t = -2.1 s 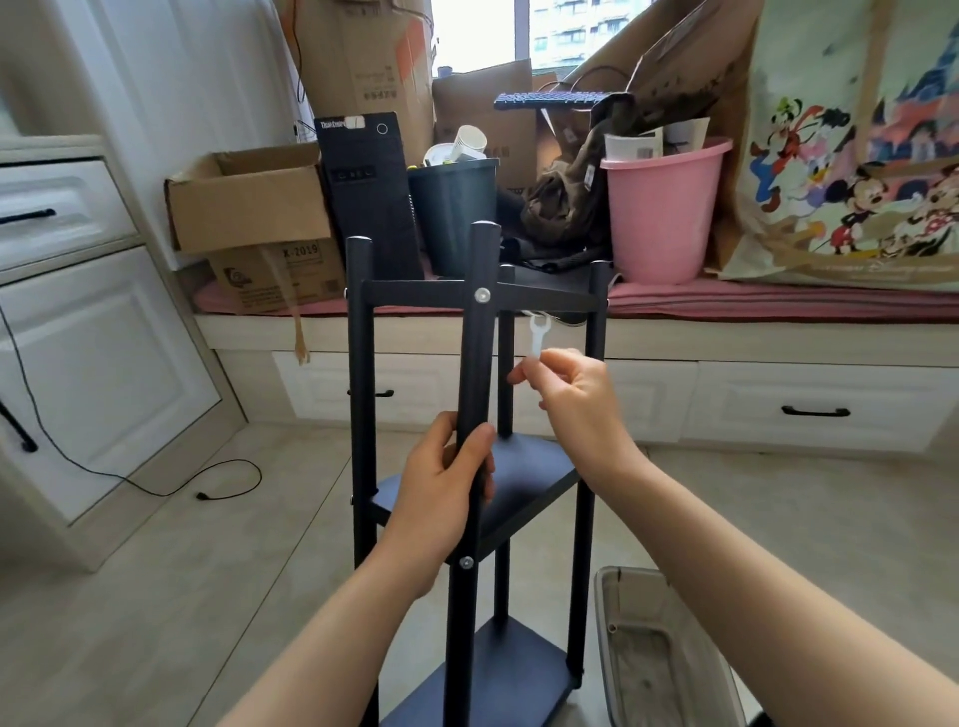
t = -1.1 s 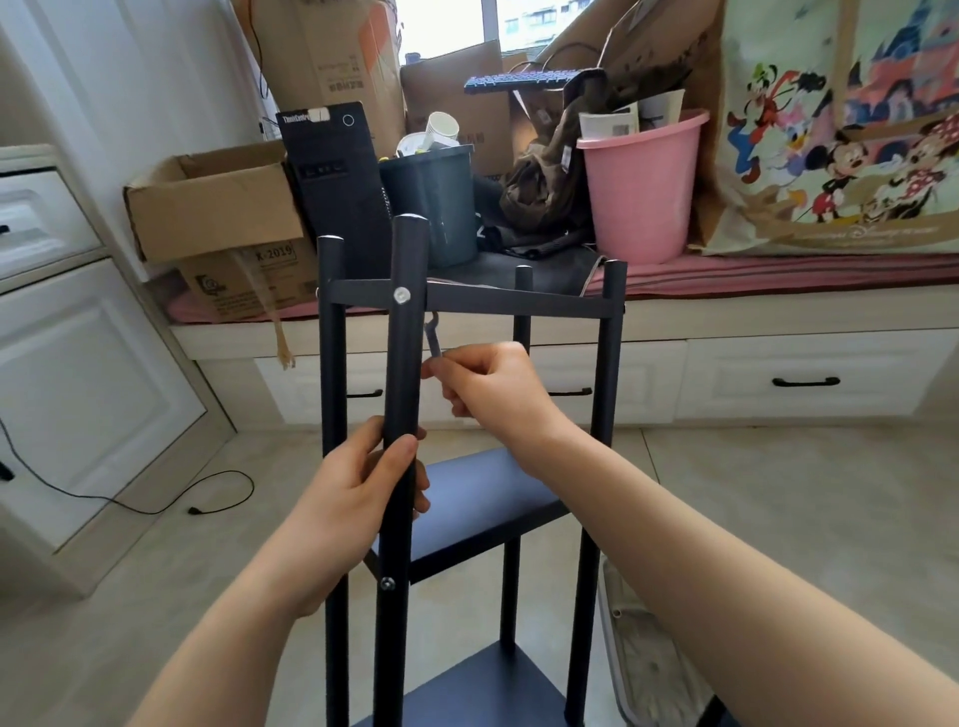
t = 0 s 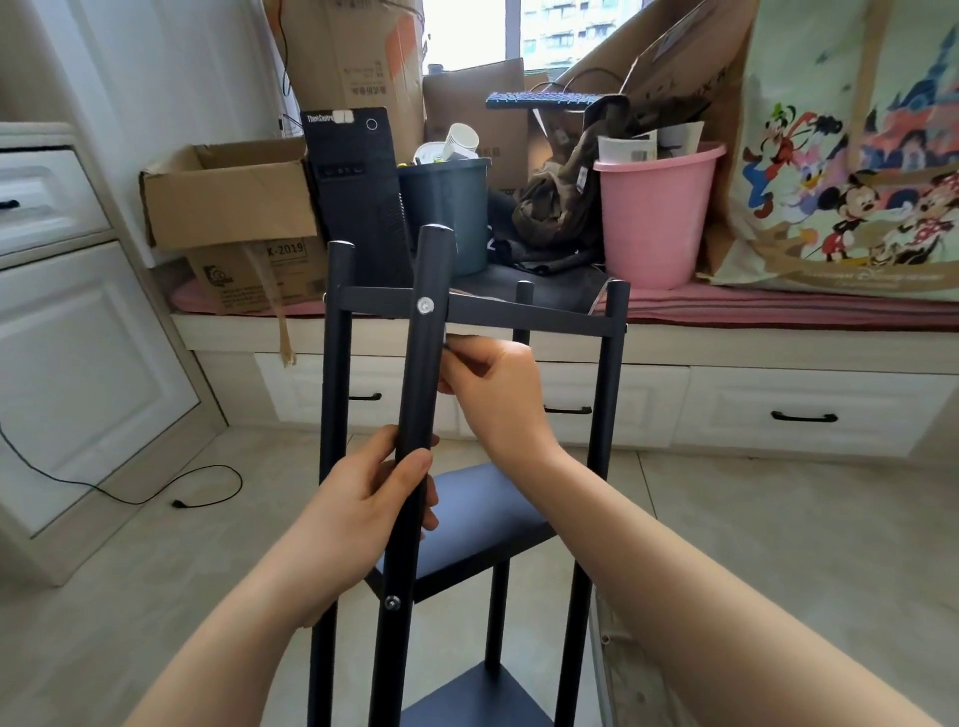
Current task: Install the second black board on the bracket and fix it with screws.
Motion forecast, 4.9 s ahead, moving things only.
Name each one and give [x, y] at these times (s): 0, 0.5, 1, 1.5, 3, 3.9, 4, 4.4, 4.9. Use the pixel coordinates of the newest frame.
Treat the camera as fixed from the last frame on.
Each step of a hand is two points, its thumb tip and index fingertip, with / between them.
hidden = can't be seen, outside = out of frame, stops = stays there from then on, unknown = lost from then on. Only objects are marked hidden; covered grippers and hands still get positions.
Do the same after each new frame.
black three-tier shelf rack: [462, 517] [469, 523] [470, 523] [472, 526] [473, 530] [463, 539] [458, 537] [466, 526] [473, 533]
small silver wrench: [445, 342] [451, 343] [458, 344] [454, 339] [461, 342] [468, 349] [468, 350] [471, 353] [608, 405]
left hand: [422, 446]/[440, 446] [429, 447]/[445, 455] [415, 448]/[433, 452] [418, 450]/[437, 451] [423, 460]/[432, 463] [425, 462]/[436, 475] [420, 461]/[431, 474] [416, 453]/[430, 460] [424, 488]/[424, 470]
right hand: [438, 348]/[424, 355] [433, 345]/[414, 345] [452, 361]/[441, 372] [452, 350]/[442, 354] [462, 351]/[450, 360] [443, 348]/[427, 352] [439, 345]/[426, 352] [476, 377]/[462, 381] [603, 427]/[599, 430]

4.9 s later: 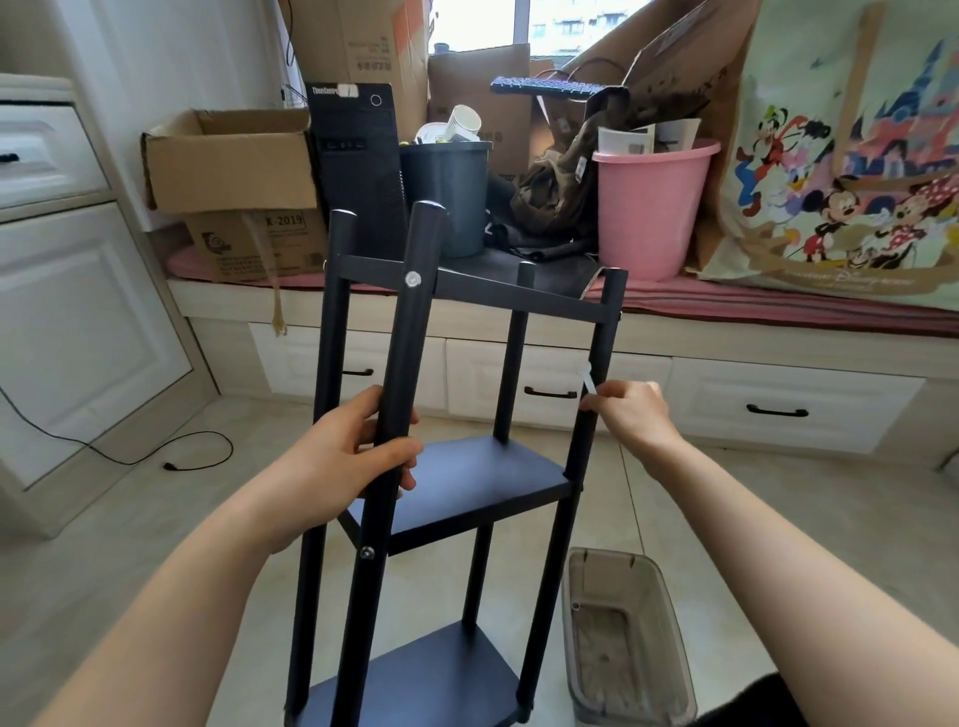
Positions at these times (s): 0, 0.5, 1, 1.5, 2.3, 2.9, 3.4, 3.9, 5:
black three-tier shelf rack: [457, 483] [424, 467] [440, 466] [446, 500] [477, 506] [483, 495] [491, 500] [479, 502] [470, 498]
small silver wrench: [589, 381] [561, 371] [562, 373] [535, 401] [482, 364] [512, 334] [515, 330] [495, 306] [466, 298]
left hand: [414, 440]/[415, 425] [324, 397]/[322, 369] [316, 396]/[314, 376] [313, 418]/[313, 405] [505, 486]/[500, 456] [478, 416]/[491, 420] [466, 402]/[474, 403] [445, 399]/[439, 371] [433, 405]/[438, 382]
right hand: [584, 400]/[580, 404] [562, 392]/[549, 401] [564, 392]/[553, 397] [540, 426]/[526, 424] [491, 387]/[470, 388] [509, 363]/[494, 361] [510, 353]/[498, 360] [490, 318]/[480, 334] [458, 302]/[444, 312]

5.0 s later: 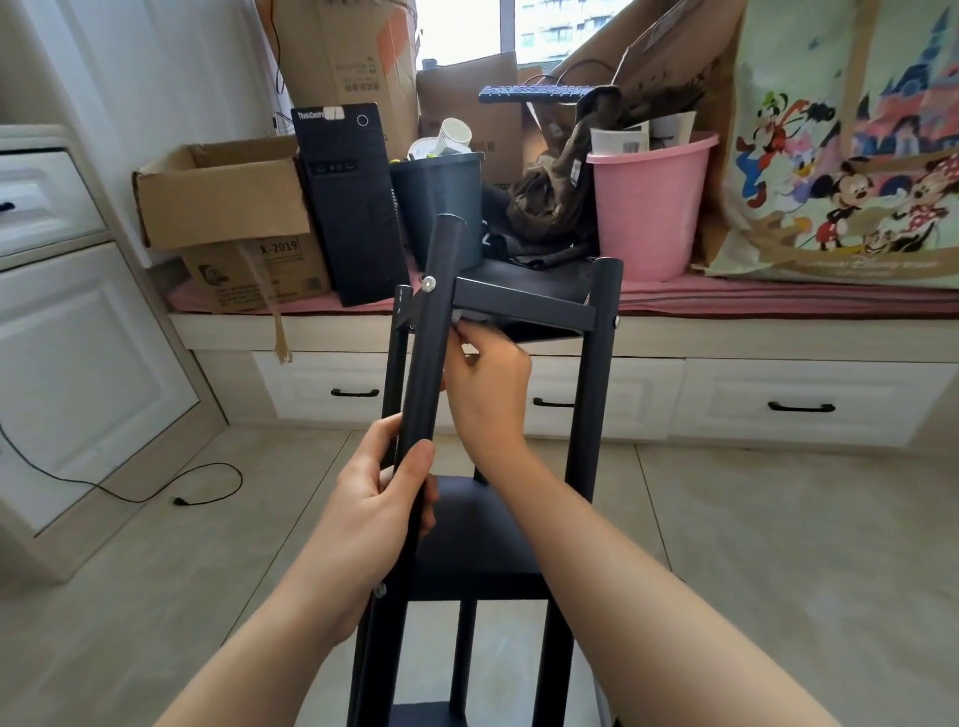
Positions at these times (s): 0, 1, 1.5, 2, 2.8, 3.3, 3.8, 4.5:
black three-tier shelf rack: [472, 540] [493, 550] [495, 549] [476, 547] [486, 547] [480, 543] [482, 550] [474, 547]
small silver wrench: [457, 319] [504, 330] [492, 326] [492, 329] [492, 334] [481, 330] [473, 326] hidden
left hand: [427, 439]/[430, 413] [451, 437]/[448, 407] [451, 442]/[451, 413] [440, 446]/[444, 420] [440, 437]/[436, 409] [434, 438]/[430, 410] [435, 442]/[433, 413] [440, 447]/[444, 420]
right hand: [449, 325]/[435, 336] [503, 345]/[486, 362] [487, 338]/[472, 353] [459, 330]/[442, 345] [497, 358]/[480, 366] [483, 348]/[468, 358] [471, 337]/[457, 348] [460, 325]/[447, 331]

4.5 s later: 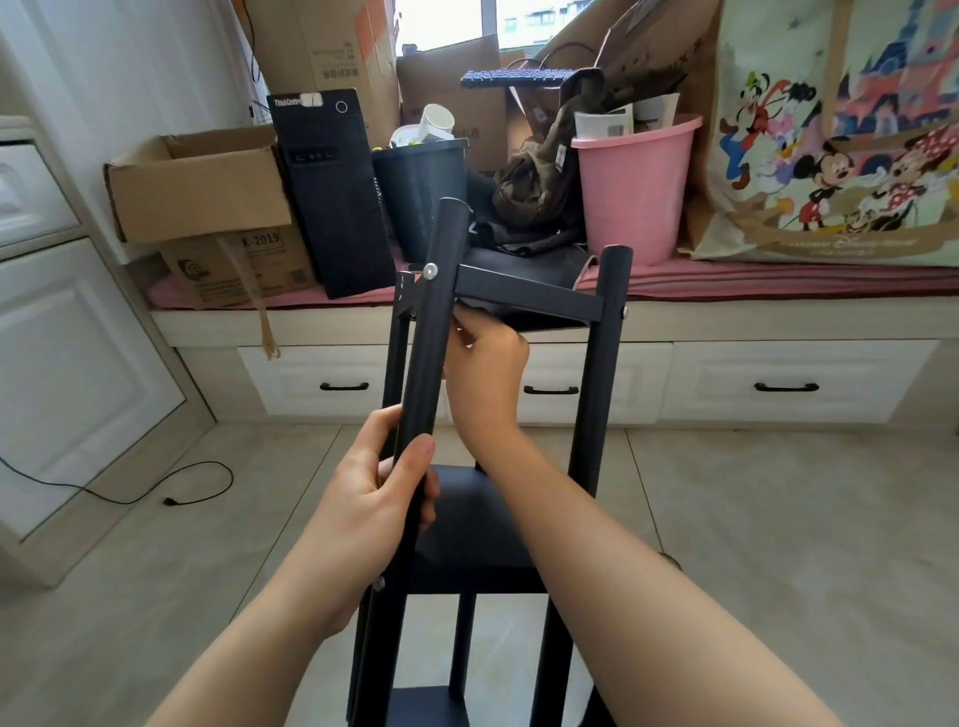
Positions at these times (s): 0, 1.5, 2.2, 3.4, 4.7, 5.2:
black three-tier shelf rack: [465, 532] [474, 513] [478, 507] [463, 498] [472, 502] [453, 509]
small silver wrench: hidden [582, 311] [551, 311] [482, 334] [450, 319] [430, 319]
left hand: [428, 434]/[432, 407] [416, 406]/[417, 380] [391, 416]/[381, 380] [424, 426]/[450, 446] [425, 442]/[433, 474] [414, 442]/[416, 431]
right hand: [446, 312]/[433, 318] [573, 338]/[548, 350] [547, 344]/[524, 357] [485, 360]/[464, 369] [443, 330]/[428, 337] [417, 328]/[407, 330]

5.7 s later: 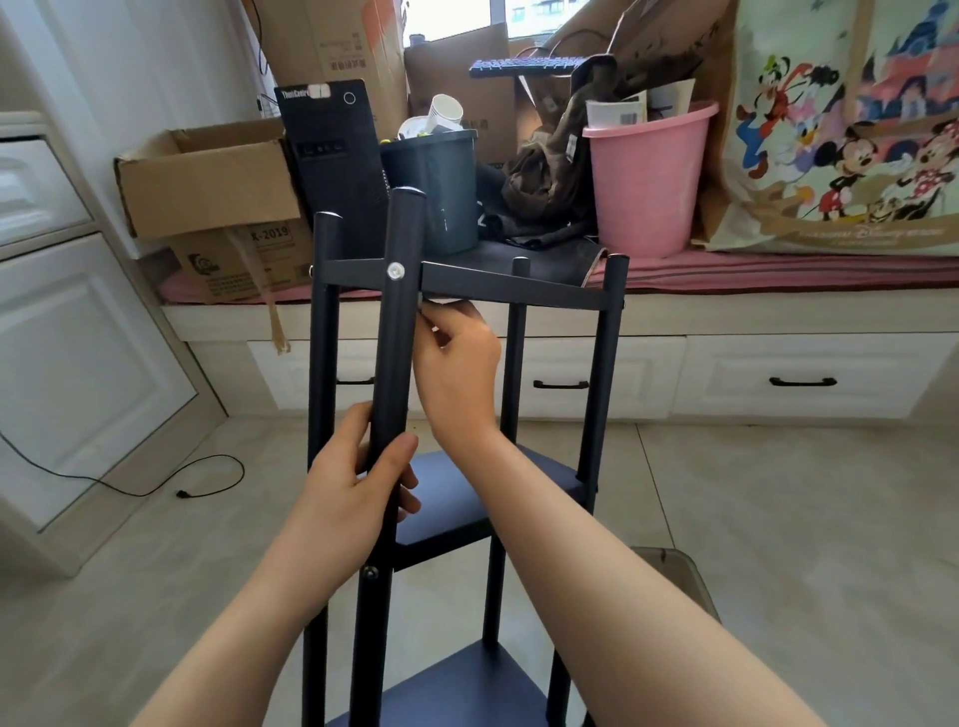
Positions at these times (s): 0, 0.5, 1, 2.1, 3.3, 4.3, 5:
black three-tier shelf rack: [445, 502] [460, 499] [464, 500] [439, 507] [472, 502] stops
small silver wrench: [441, 317] [441, 323] [439, 314] hidden [464, 310] hidden [476, 317]
left hand: [409, 431]/[412, 424] [402, 430]/[402, 411] [409, 432]/[408, 416] [410, 444]/[415, 427] [430, 438]/[434, 421] [434, 444]/[440, 433] [443, 431]/[448, 414]
right hand: [417, 309]/[401, 319] [446, 351]/[428, 369] [445, 332]/[425, 346] [408, 319]/[391, 329] [474, 325]/[448, 336] [443, 312]/[434, 329] [477, 340]/[462, 361]

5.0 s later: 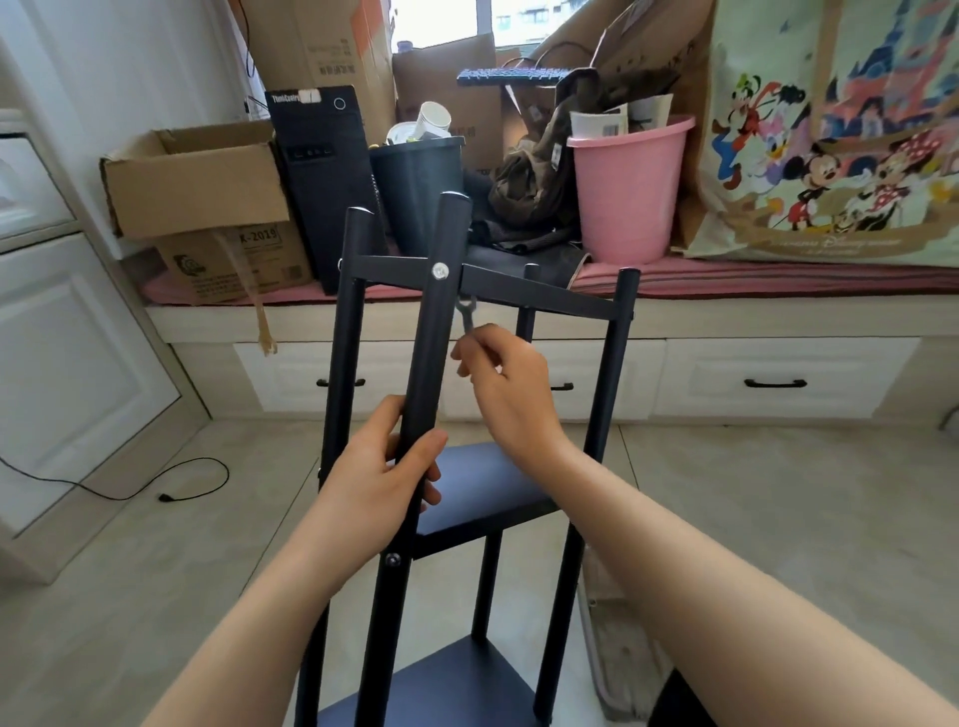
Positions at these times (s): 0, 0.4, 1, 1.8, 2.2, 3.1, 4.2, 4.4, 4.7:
black three-tier shelf rack: [465, 492] [478, 497] [472, 492] [469, 483] [467, 477] [419, 477] [437, 449] [443, 452] [466, 451]
small silver wrench: [468, 318] [485, 339] [467, 305] [480, 300] [507, 333] [459, 540] [436, 488] [428, 482] [450, 482]
left hand: [437, 425]/[441, 409] [453, 430]/[451, 431] [436, 473]/[441, 453] [449, 529]/[459, 562] [432, 515]/[453, 551] [379, 510]/[411, 525] [414, 541]/[393, 516] [418, 546]/[401, 520] [435, 539]/[420, 509]
right hand: [468, 340]/[454, 360] [490, 366]/[470, 385] [472, 339]/[453, 358] [481, 335]/[460, 347] [509, 358]/[491, 370] [462, 563]/[439, 560] [441, 505]/[426, 506] [429, 492]/[417, 496] [445, 489]/[433, 487]

